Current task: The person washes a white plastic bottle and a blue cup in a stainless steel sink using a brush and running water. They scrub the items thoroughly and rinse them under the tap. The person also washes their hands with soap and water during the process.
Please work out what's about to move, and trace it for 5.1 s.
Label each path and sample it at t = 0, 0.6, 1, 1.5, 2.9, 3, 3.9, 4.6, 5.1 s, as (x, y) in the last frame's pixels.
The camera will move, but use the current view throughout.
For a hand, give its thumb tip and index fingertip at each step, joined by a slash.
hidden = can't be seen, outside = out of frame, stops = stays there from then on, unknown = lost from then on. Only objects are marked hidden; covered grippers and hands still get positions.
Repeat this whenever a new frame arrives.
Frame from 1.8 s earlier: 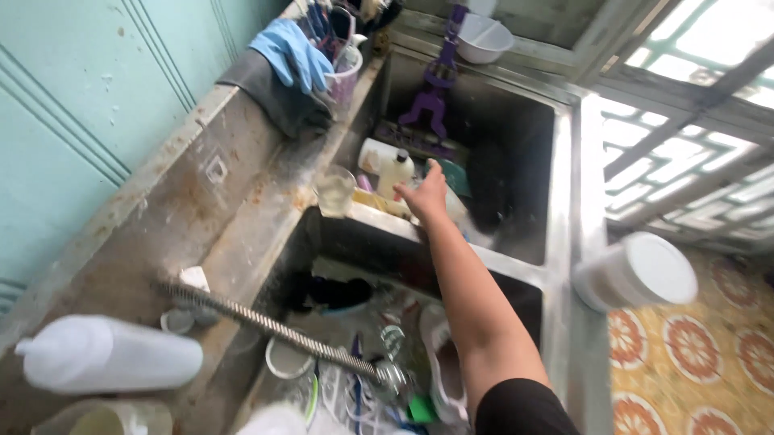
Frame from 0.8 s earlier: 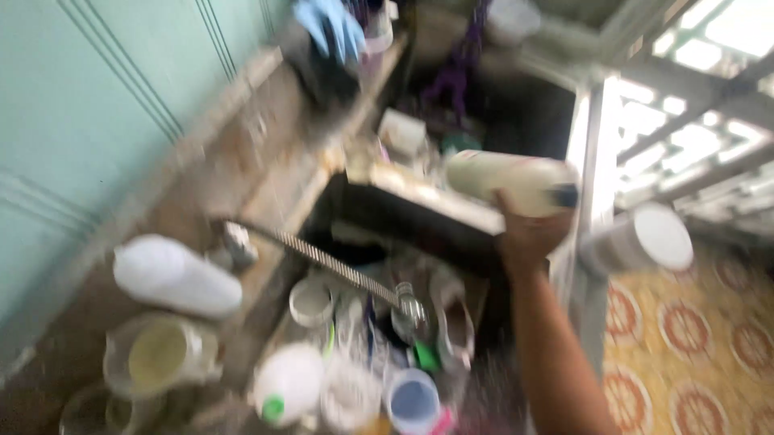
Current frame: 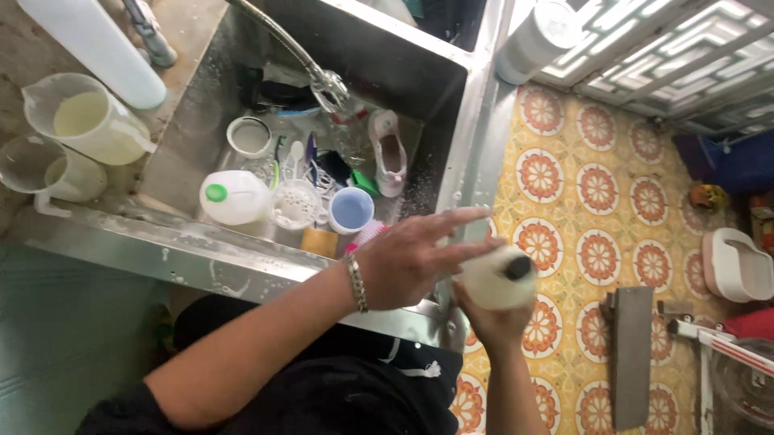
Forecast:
cream plastic bottle with red label: (496, 278) (424, 244) (440, 214) (429, 199) (396, 224) (394, 226) (396, 191) outside outside
black bottle cap: (518, 268) (374, 217) (322, 217) (268, 217) (358, 196) (352, 198) (404, 155) outside outside
left hand: (446, 261)/(492, 245) (400, 212)/(384, 216) (288, 191)/(280, 191) (286, 213)/(274, 205) (376, 199)/(371, 174) (376, 203)/(366, 178) (220, 230)/(233, 210) unknown
right hand: (453, 285)/(502, 256) (423, 276)/(439, 231) (428, 226)/(422, 195) (412, 211)/(413, 191) (369, 251)/(403, 226) (367, 253)/(402, 229) (362, 200)/(403, 169) outside (449, 3)/outside

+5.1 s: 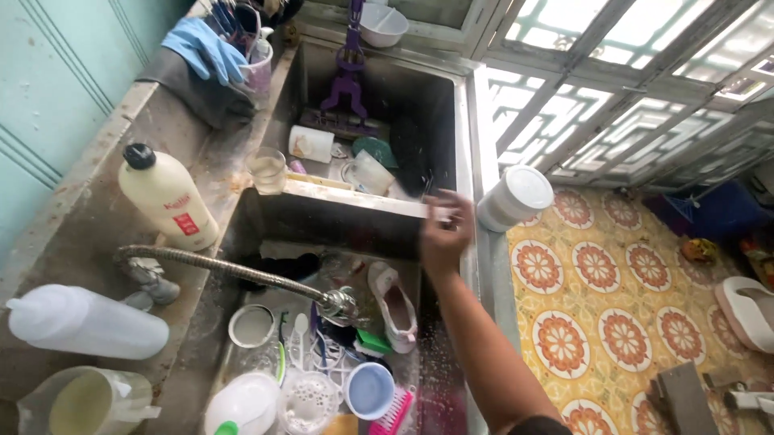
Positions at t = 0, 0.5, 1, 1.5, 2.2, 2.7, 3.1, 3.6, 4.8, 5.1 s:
white plastic powder jar: (509, 203) (500, 228) outside outside outside outside outside outside outside outside
white round jar lid: (527, 188) (506, 208) outside outside outside outside outside outside outside outside
right hand: (430, 196)/(445, 191) (472, 232)/(515, 208) outside outside outside outside outside outside outside outside

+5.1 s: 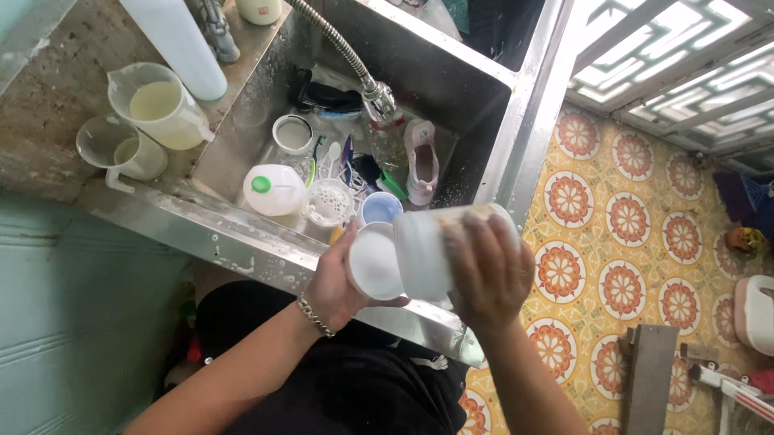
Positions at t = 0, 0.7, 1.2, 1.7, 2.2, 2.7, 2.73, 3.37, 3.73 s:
white plastic powder jar: (450, 249) (465, 243) (468, 250) (459, 247) (489, 247) (494, 278) (495, 280) (435, 249) (426, 244)
white round jar lid: (379, 261) (391, 248) (397, 256) (400, 253) (367, 210) (393, 208) (394, 212) (405, 192) (436, 232)
left hand: (350, 222)/(394, 232) (364, 210)/(409, 211) (371, 222)/(411, 223) (380, 217)/(406, 210) (344, 181)/(369, 174) (412, 230)/(400, 194) (406, 235)/(401, 195) (390, 172)/(417, 161) (453, 275)/(460, 207)
right hand: (448, 251)/(447, 231) (459, 229)/(474, 213) (461, 256)/(452, 249) (442, 245)/(488, 221) (439, 263)/(487, 239) (444, 297)/(494, 270) (445, 298)/(494, 272) (405, 274)/(457, 240) (393, 263)/(445, 223)

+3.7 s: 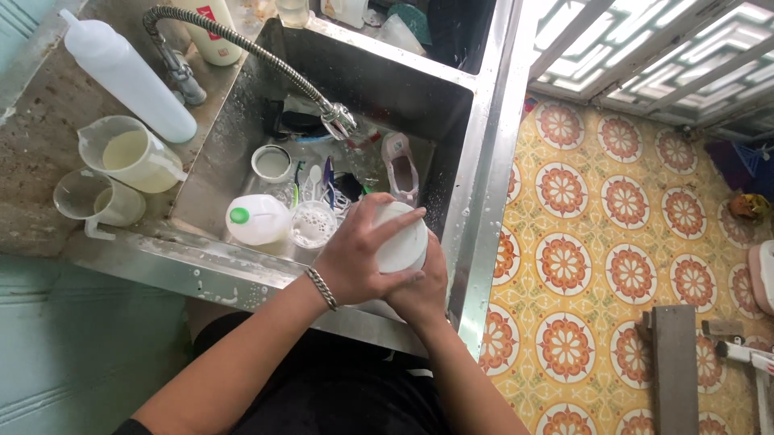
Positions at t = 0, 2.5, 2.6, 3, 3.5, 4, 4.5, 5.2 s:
white plastic powder jar: (402, 250) outside outside outside outside stops
white round jar lid: (398, 237) outside outside outside outside outside hidden hidden
blue toothbrush: (314, 140) (314, 140) (314, 140) hidden hidden hidden (375, 132) (372, 218)
right hand: (371, 274)/(417, 227) outside outside outside (333, 55)/(329, 61) (308, 146)/(303, 142) (383, 129)/(379, 126) (364, 219)/(364, 217)

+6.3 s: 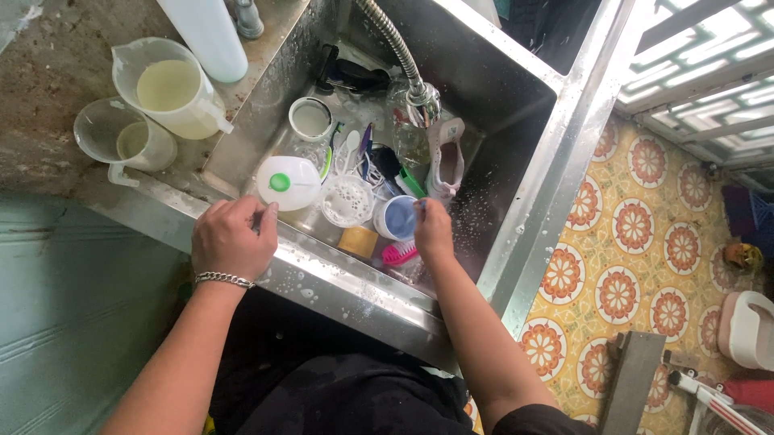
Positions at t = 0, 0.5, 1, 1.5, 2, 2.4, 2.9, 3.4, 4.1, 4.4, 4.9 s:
pale blue plastic cup: (398, 219) (398, 219) (407, 222) (388, 241) (404, 225) (404, 230) (407, 234) (406, 230) (408, 236) stops
blue toothbrush: (417, 209) (421, 208) (433, 222) (441, 258) (438, 257) (420, 259) (430, 266) (432, 261) (438, 258) (436, 251) (427, 265)
left hand: (275, 210)/(261, 223) (274, 210)/(261, 224) (278, 213)/(267, 221) (388, 249)/(384, 204) (399, 232)/(405, 195) (402, 240)/(407, 201) (407, 242)/(406, 202) (409, 238)/(405, 199) (404, 242)/(410, 202) stops
right hand: (416, 206)/(416, 205) (417, 207)/(419, 205) (421, 216)/(425, 212) (414, 248)/(419, 234) (416, 246)/(417, 245) (447, 277)/(469, 261) outside (458, 276)/(479, 253) (440, 263)/(433, 258) (437, 259)/(430, 254) (432, 267)/(423, 263)

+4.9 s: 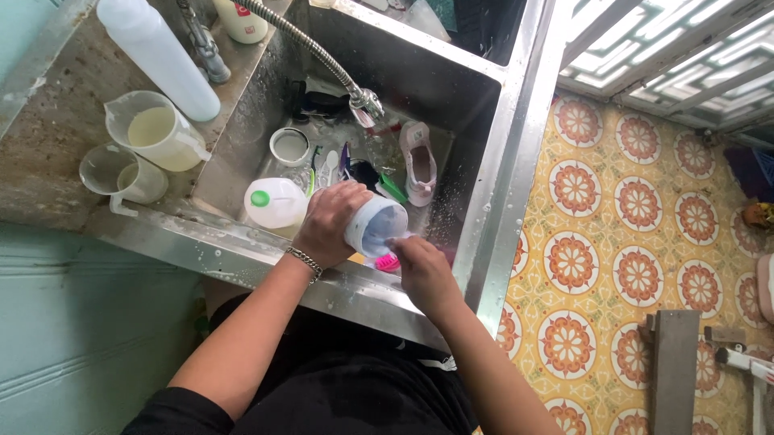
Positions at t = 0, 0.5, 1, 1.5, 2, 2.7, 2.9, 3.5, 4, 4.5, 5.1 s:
blue toothbrush: (385, 240) (390, 243) (397, 231) (397, 236) (386, 242) (402, 242) (392, 254) (376, 248) (390, 222) (403, 227) (396, 242)
right hand: (399, 248)/(390, 246) (399, 251)/(392, 248) (400, 242)/(391, 240) (403, 243)/(395, 241) (403, 251)/(394, 251) (411, 254)/(400, 246) (405, 263)/(395, 255) (398, 256)/(385, 252) (407, 248)/(393, 240) (412, 247)/(400, 237) (404, 253)/(393, 246)

